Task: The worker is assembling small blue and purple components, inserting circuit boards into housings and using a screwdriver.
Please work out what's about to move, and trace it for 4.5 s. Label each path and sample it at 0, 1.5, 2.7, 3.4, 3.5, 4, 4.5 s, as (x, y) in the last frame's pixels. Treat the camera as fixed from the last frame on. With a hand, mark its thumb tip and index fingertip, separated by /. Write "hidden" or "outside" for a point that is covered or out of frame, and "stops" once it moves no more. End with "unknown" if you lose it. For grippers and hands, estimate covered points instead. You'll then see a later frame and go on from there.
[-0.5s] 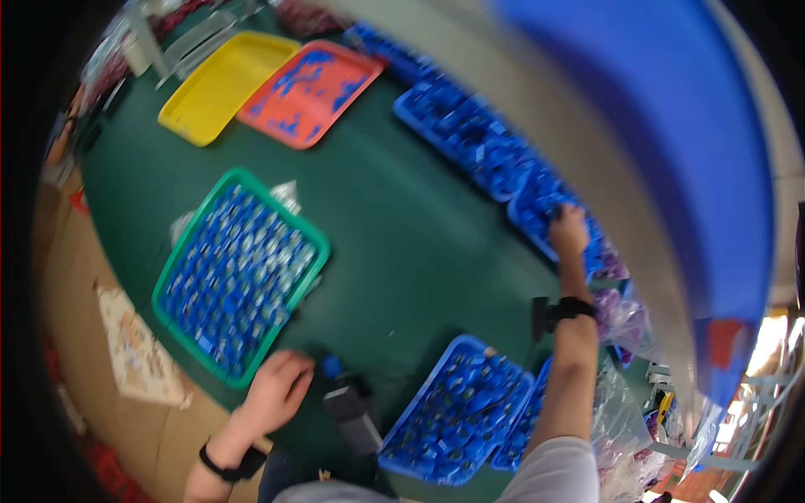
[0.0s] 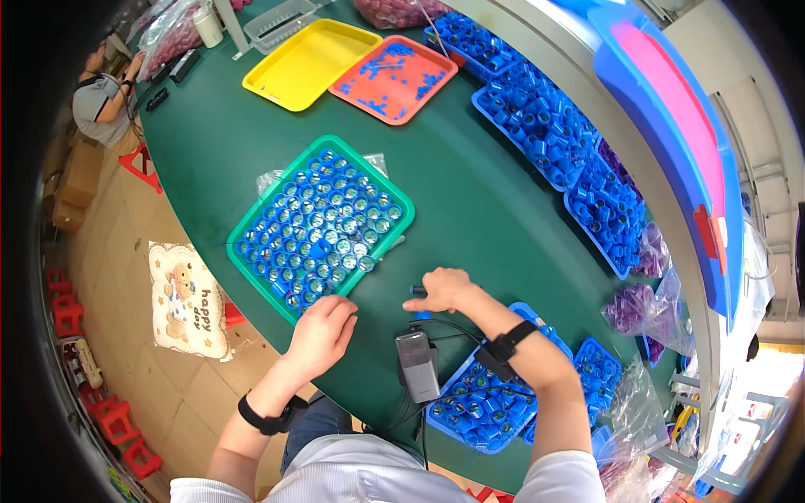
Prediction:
small dark screwdriver: (420, 289) (550, 412) (511, 455) (509, 450) (509, 458) (510, 465) (523, 491)
light blue basket of blue housings: (491, 392) (491, 392) (502, 383) (490, 368) (496, 375) (525, 382) (529, 379)
darker blue basket of blue housings: (591, 381) (591, 381) (591, 381) (572, 407) (569, 417) (571, 427) (573, 417)
left hand: (351, 321)/(352, 313) (366, 364)/(358, 344) (458, 347)/(457, 342) (436, 337)/(436, 327) (448, 347)/(448, 336) (478, 352)/(478, 345) (460, 366)/(448, 365)
right hand: (417, 310)/(438, 296) (535, 404)/(540, 407) (524, 447)/(521, 446) (526, 440)/(521, 439) (524, 450)/(518, 448) (527, 454)/(524, 453) (535, 480)/(528, 480)

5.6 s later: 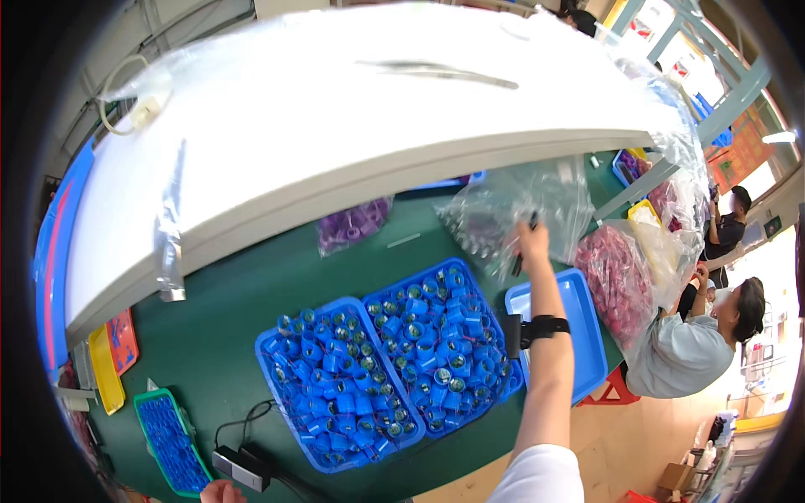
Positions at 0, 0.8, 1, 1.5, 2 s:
small dark screwdriver: (526, 241) (542, 184) (524, 212) (545, 195) (240, 498)
clear plastic bag of circuit boards: (513, 216) (588, 186) (555, 201) (481, 205) (224, 460)
left hand: (230, 487)/(232, 484) (249, 485)/(251, 478) (254, 488)/(252, 479) outside/(172, 502) (174, 485)/(171, 484)
right hand: (516, 222)/(521, 226) (549, 166)/(552, 166) (519, 187)/(528, 187) (523, 184)/(524, 190) outside

